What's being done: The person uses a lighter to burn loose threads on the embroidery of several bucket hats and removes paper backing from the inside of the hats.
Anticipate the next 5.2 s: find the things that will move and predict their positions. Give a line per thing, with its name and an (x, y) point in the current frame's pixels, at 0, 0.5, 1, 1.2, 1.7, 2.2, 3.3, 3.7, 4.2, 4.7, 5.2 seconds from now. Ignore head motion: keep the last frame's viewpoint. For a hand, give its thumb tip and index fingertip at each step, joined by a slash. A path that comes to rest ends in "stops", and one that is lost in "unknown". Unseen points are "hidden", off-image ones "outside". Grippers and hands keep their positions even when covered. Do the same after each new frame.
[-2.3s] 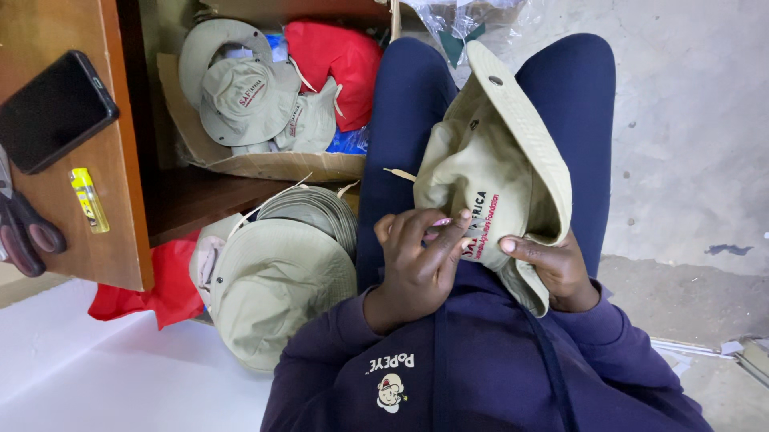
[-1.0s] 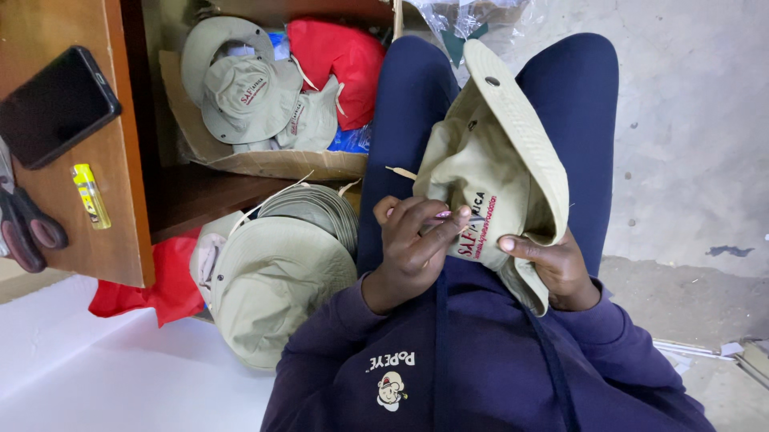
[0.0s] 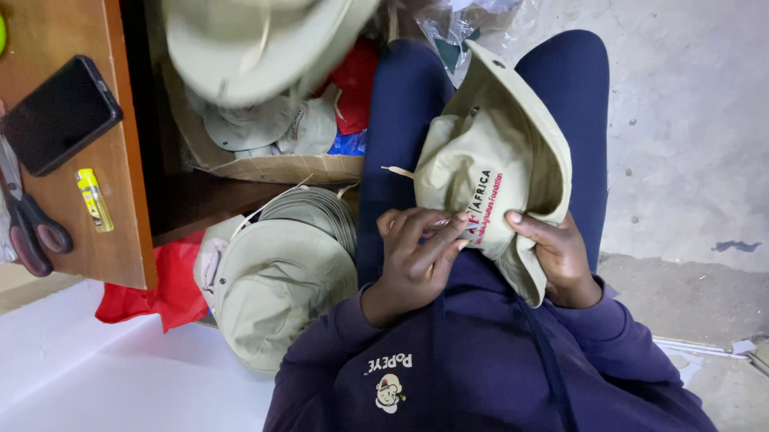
khaki embroidered bucket hat: (495, 174) (496, 171) (493, 170) (493, 170) (494, 171) (486, 185) (516, 170) (511, 158) (500, 160) (516, 160) (510, 153)
pink thread snips: (445, 222) (445, 220) (447, 221) (443, 219) (429, 219) hidden (173, 206) (65, 223) (79, 245) stops
yellow lighter: (95, 200) (95, 200) (95, 200) (95, 200) (95, 200) (95, 200) (95, 200) (95, 200) (61, 178) (476, 200) (462, 204)
left hand: (463, 240)/(468, 218) (464, 237)/(471, 217) (462, 231)/(466, 213) (463, 233)/(466, 213) (426, 219)/(439, 209) (384, 180)/(401, 134) (203, 197)/(175, 177) (74, 231)/(44, 223) (69, 189)/(43, 186) (484, 222)/(482, 199) (454, 187)/(465, 225)
right hand: (507, 216)/(510, 183) (498, 216)/(504, 182) (502, 212)/(507, 180) (504, 213)/(508, 182) (505, 230)/(502, 191) (521, 221)/(499, 181) (546, 211)/(517, 212) (548, 200)/(551, 214) (533, 207)/(535, 194) (550, 213)/(526, 158) (531, 211)/(521, 164)

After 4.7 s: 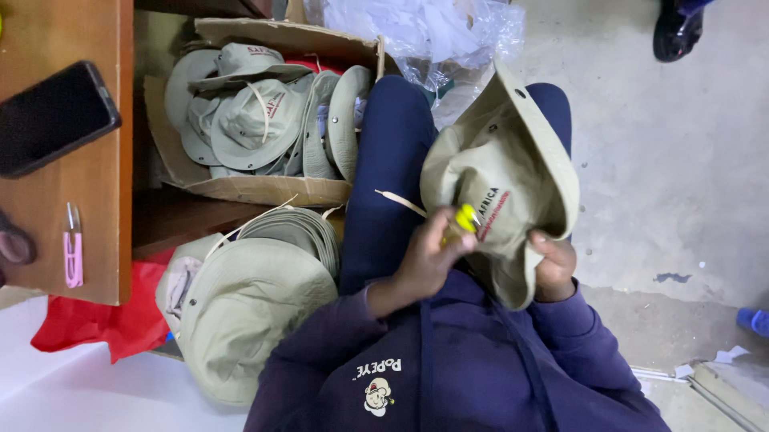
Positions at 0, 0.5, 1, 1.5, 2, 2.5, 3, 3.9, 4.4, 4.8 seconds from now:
khaki embroidered bucket hat: (501, 186) (494, 180) (492, 179) (490, 177) (485, 177) (485, 179) (482, 179) (488, 177) (496, 176) (495, 177)
yellow lighter: (464, 221) (450, 224) (451, 229) (445, 227) (451, 226) (449, 222) (448, 220) (455, 226) (446, 226) (450, 230)
left hand: (472, 241)/(469, 221) (444, 208)/(452, 245) (450, 207)/(451, 245) (447, 204)/(447, 240) (447, 202)/(448, 242) (443, 198)/(447, 238) (445, 190)/(447, 232) (451, 212)/(443, 244) (443, 210)/(438, 241) (449, 215)/(439, 245)
right hand: (531, 233)/(510, 185) (512, 233)/(503, 191) (503, 246)/(498, 192) (497, 247)/(492, 183) (490, 248)/(483, 186) (489, 250)/(494, 223) (491, 246)/(495, 196) (508, 242)/(505, 184) (512, 241)/(518, 200) (506, 238)/(516, 195)

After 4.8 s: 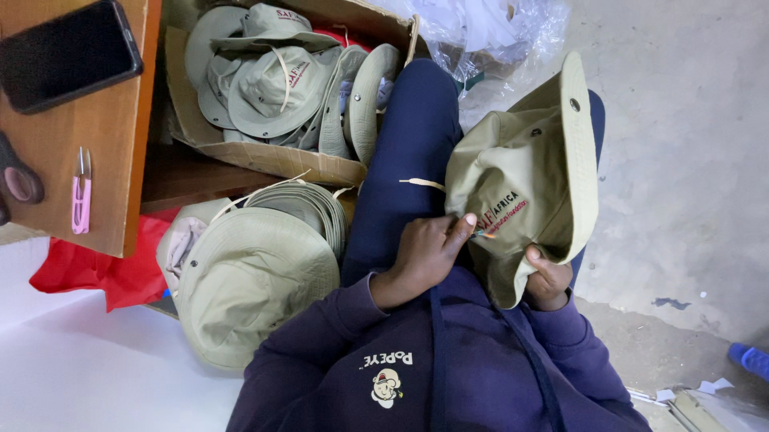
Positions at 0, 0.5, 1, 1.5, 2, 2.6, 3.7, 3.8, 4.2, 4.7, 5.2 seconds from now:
khaki embroidered bucket hat: (524, 182) (485, 177) (518, 159) (428, 134) (426, 144) (441, 136) (429, 139) (430, 129) (436, 132) (465, 122) (469, 132)
yellow lighter: (470, 230) (444, 205) (105, 112) (113, 126) stops
white paper backing: hidden hidden hidden (459, 194) (446, 201) (481, 189) (483, 183) (503, 201) (484, 188) (461, 184) (441, 191)
left hand: (473, 215)/(456, 244) (461, 214)/(471, 220) (106, 126)/(76, 106) (428, 205)/(438, 203) (420, 204)/(424, 192) (446, 200)/(448, 199) (490, 199)/(481, 206) (512, 243)/(506, 247) (460, 198)/(465, 189) (421, 183)/(429, 179) (419, 175)/(430, 172)
right hand: (525, 246)/(543, 204) (518, 231)/(490, 212) (521, 214)/(530, 212) (422, 254)/(420, 246) (461, 216)/(467, 204) (501, 188)/(530, 163) (479, 176)/(488, 158) (478, 175)/(489, 156) (524, 159)/(498, 165) (472, 179)/(516, 154) (441, 188)/(440, 178)

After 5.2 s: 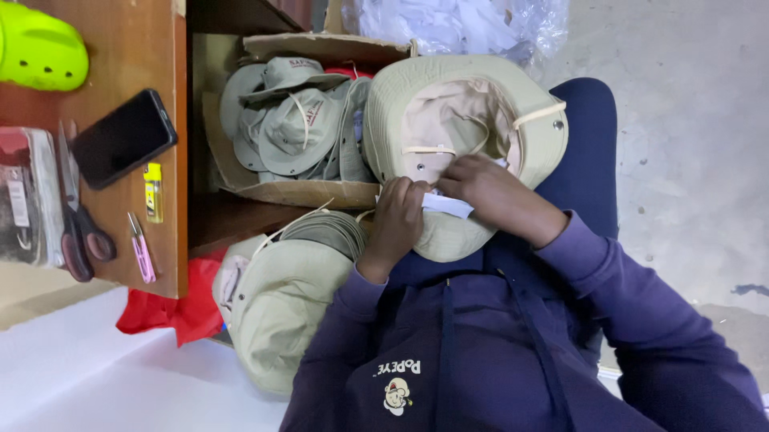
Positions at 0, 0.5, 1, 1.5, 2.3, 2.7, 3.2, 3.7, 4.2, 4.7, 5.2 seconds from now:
khaki embroidered bucket hat: (463, 144) (457, 151) (445, 159) (461, 150) (473, 149) (464, 168) (468, 173) (461, 192) (467, 222) (528, 150) (457, 151)
white paper backing: (445, 204) (425, 169) (343, 246) (418, 167) (361, 285) (407, 189) (416, 196) (439, 260) (445, 314) (396, 264) (401, 244)
left hand: (419, 192)/(429, 187) (397, 198)/(399, 188) (353, 214)/(359, 213) (418, 181)/(411, 180) (390, 284)/(394, 268) (427, 211)/(405, 186) (424, 214)/(419, 186) (436, 278)/(431, 266) (435, 316)/(426, 314) (351, 239)/(344, 236) (431, 236)/(431, 231)
right hand: (445, 200)/(443, 191) (433, 158)/(434, 165) (412, 183)/(417, 183) (419, 172)/(423, 177) (436, 151)/(440, 155) (425, 211)/(440, 212) (424, 225)/(444, 228) (447, 280)/(443, 268) (454, 300)/(465, 306) (480, 239)/(484, 240) (441, 160)/(436, 169)

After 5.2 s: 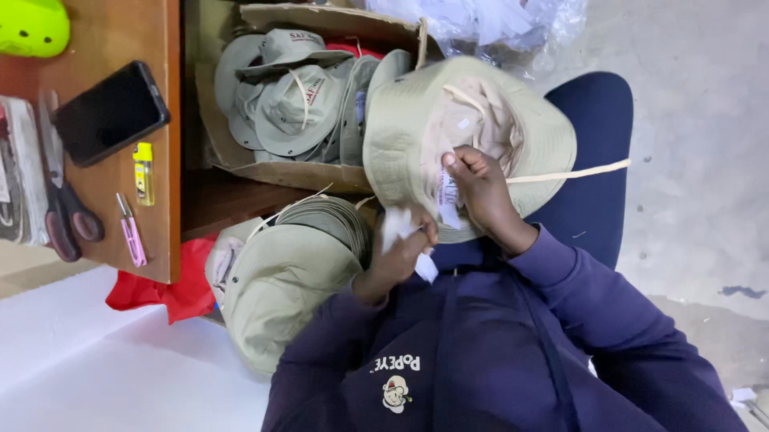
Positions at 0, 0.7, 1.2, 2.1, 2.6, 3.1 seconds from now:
khaki embroidered bucket hat: (469, 144) (461, 148) (458, 105) (455, 146) (444, 146) (446, 149)
white paper backing: (406, 240) (438, 208) (405, 214) (422, 210) (426, 215) (425, 227)
left hand: (438, 233)/(438, 228) (424, 213)/(440, 190) (405, 217)/(420, 215) (418, 214)/(430, 201) (424, 226)/(413, 220) (419, 247)/(416, 231)
right hand: (451, 153)/(445, 161) (448, 156)/(441, 166) (465, 181)/(462, 170) (455, 180)/(460, 187) (428, 201)/(438, 197) (439, 196)/(441, 191)

